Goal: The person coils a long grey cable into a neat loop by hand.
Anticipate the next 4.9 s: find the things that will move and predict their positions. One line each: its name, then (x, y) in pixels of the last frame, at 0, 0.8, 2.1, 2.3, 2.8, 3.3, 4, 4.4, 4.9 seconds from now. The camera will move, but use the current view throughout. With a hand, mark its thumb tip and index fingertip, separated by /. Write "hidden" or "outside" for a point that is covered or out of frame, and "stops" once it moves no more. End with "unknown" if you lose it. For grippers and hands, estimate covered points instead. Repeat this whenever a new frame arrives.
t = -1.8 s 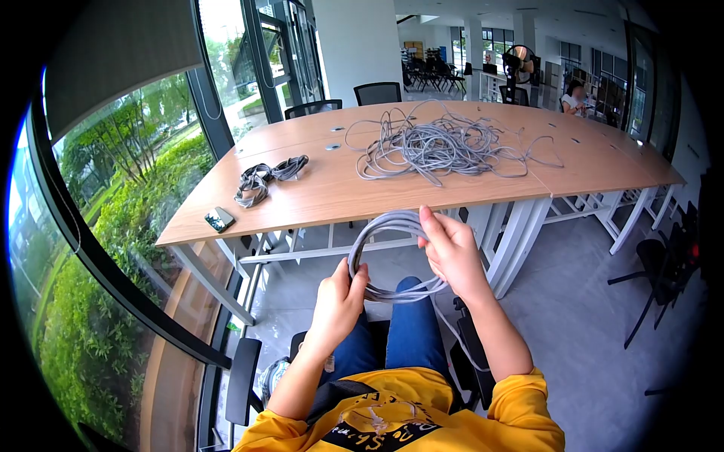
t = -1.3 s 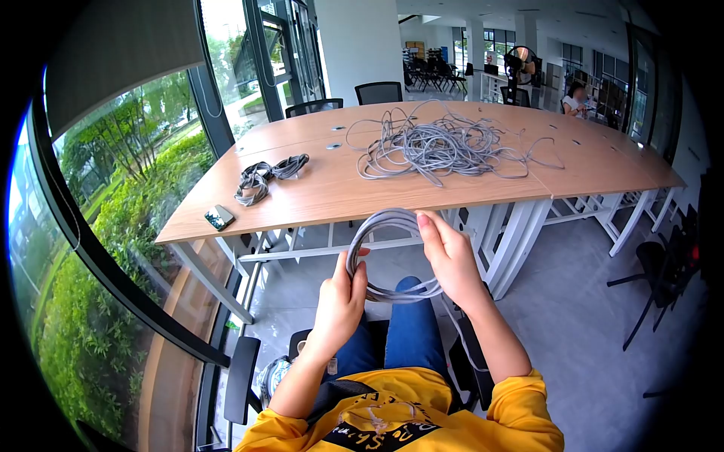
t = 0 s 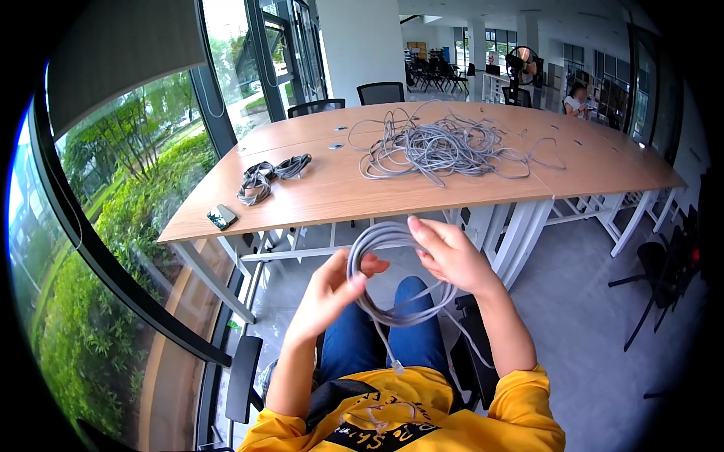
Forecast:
long grey network cable coil: (399, 273) (394, 285) (380, 277) (380, 278) (309, 249) (297, 242) (352, 251) (361, 266) (375, 283)
left hand: (365, 273)/(372, 256) (318, 264)/(370, 309) (324, 259)/(371, 277) (323, 262)/(376, 281) (241, 244)/(276, 208) (268, 231)/(300, 216) (355, 228)/(370, 264) (340, 234)/(345, 266) (340, 242)/(347, 278)
right hand: (415, 222)/(421, 255) (408, 224)/(424, 253) (404, 230)/(407, 257) (405, 230)/(406, 257) (397, 266)/(393, 277) (406, 271)/(412, 266) (386, 276)/(398, 263) (387, 255)/(390, 245) (381, 241)/(383, 233)

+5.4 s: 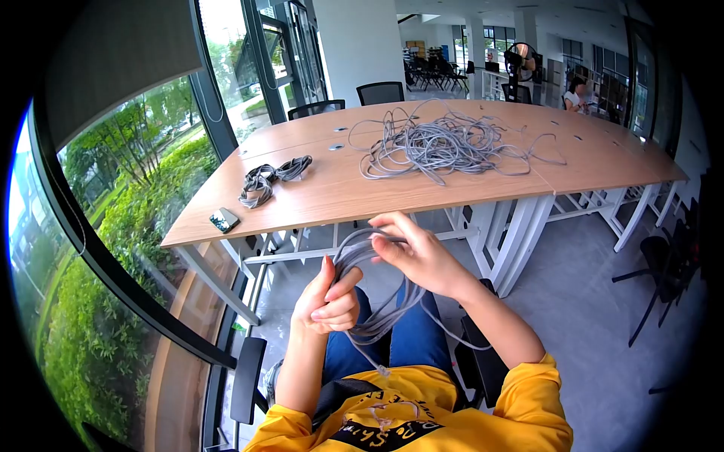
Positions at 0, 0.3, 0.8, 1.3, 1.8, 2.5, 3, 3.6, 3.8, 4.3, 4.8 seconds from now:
long grey network cable coil: (377, 285) (371, 289) (385, 289) (377, 289) (376, 299) (385, 291) (393, 287) (373, 294) (349, 277) (263, 249) (282, 244)
left hand: (321, 251)/(327, 296) (313, 251)/(315, 291) (343, 277)/(334, 306) (339, 277)/(333, 301) (320, 269)/(340, 323) (338, 265)/(341, 309) (361, 277)/(355, 315) (316, 275)/(379, 266) (286, 262)/(338, 237) (206, 264)/(219, 219) (239, 247)/(246, 216)
right hand: (374, 244)/(381, 219) (384, 259)/(386, 277) (399, 274)/(413, 282) (401, 259)/(409, 285) (391, 253)/(400, 279) (395, 246)/(413, 274) (388, 244)/(401, 265) (393, 240)/(387, 250) (386, 258)/(376, 252) (396, 274)/(397, 269) (392, 256)/(399, 253)

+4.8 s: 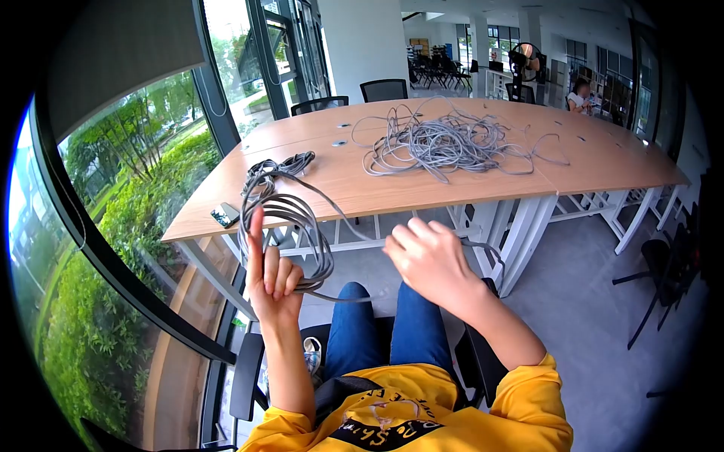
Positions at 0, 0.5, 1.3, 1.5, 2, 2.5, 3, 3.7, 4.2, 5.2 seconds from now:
long grey network cable coil: (286, 240) (327, 244) (359, 248) (351, 253) (380, 269) (382, 271) (383, 283) (390, 276) (380, 268) (382, 271)
left hand: (242, 242)/(250, 210) (317, 233)/(332, 257) (355, 241)/(354, 273) (324, 235)/(330, 259) (334, 246)/(342, 280) (337, 251)/(337, 295) (330, 256)/(324, 298) (353, 259)/(355, 295) (331, 245)/(336, 284) (335, 242)/(344, 284)
right hand: (397, 253)/(403, 250) (386, 303)/(391, 296) (391, 275)/(405, 269) (407, 252)/(409, 258) (405, 210)/(416, 206) (392, 214)/(398, 208) (387, 229)/(401, 269) (392, 220)/(414, 250) (407, 219)/(409, 260) (404, 212)/(422, 259)

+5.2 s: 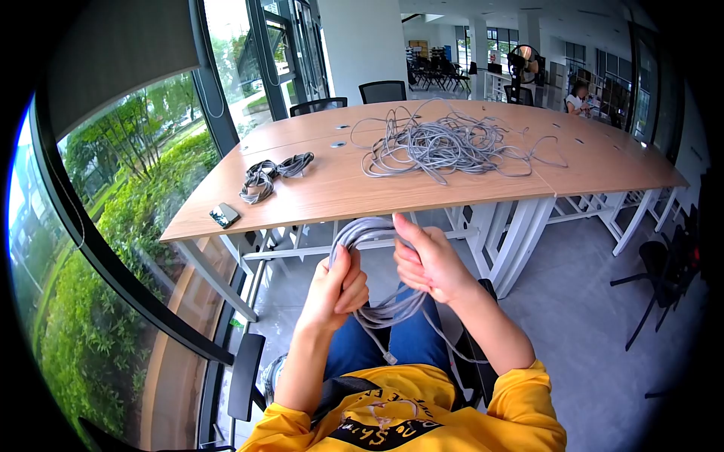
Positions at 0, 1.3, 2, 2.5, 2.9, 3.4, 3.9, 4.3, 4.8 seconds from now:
long grey network cable coil: (381, 271) (275, 242) (354, 255) (375, 278) (382, 283) (382, 285) (377, 286) (383, 286) (387, 285)
left hand: (335, 243)/(343, 284) (241, 233)/(239, 204) (372, 241)/(376, 251) (338, 248)/(354, 279) (340, 260)/(360, 307) (353, 276)/(347, 314) (324, 258)/(331, 303) (337, 260)/(338, 303) (354, 260)/(352, 306)
right hand: (403, 213)/(421, 260) (411, 259)/(415, 255) (372, 295)/(381, 273) (385, 247)/(397, 240) (384, 252)/(420, 233) (386, 244)/(406, 228) (387, 239)/(400, 268) (387, 233)/(419, 263) (400, 235)/(416, 271)

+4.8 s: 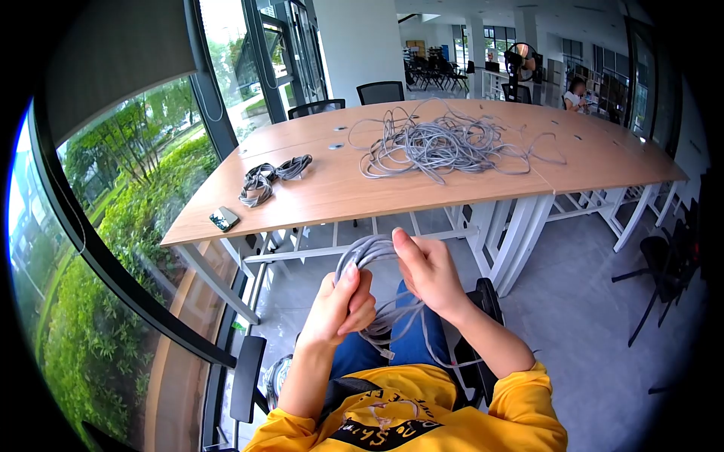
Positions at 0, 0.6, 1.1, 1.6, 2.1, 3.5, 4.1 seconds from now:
long grey network cable coil: (382, 285) (376, 295) (291, 248) (288, 250) (325, 245) (361, 278) (300, 279)
left hand: (349, 261)/(349, 307) (322, 282)/(391, 256) (226, 246)/(245, 205) (259, 234)/(263, 207) (352, 238)/(336, 216) (303, 245)/(315, 292) (232, 259)/(248, 304)
right hand: (394, 235)/(411, 271) (392, 232)/(387, 252) (394, 276)/(401, 278) (390, 292)/(397, 285) (378, 298)/(384, 268) (399, 258)/(418, 237) (454, 192)/(463, 197)

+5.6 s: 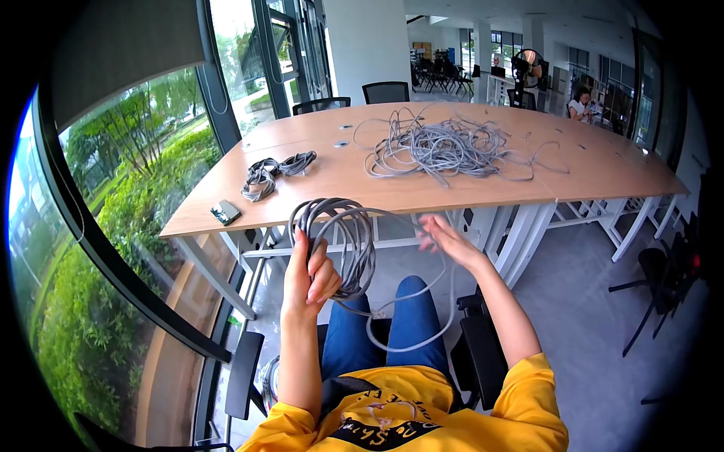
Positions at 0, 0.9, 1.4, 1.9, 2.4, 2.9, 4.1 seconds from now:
long grey network cable coil: (335, 249) (338, 261) (371, 271) (371, 272) (364, 285) (368, 286) (390, 302)
left hand: (290, 231)/(305, 270) (308, 237)/(312, 279) (357, 242)/(355, 278) (358, 245)/(358, 276) (361, 257)/(359, 286) (330, 253)/(330, 289) (334, 267)/(360, 306)
right hand: (427, 224)/(421, 228) (473, 196)/(471, 210) (483, 234)/(486, 232) (489, 220)/(485, 210) (452, 272)/(451, 268) (392, 263)/(397, 242) (391, 265)/(416, 282)

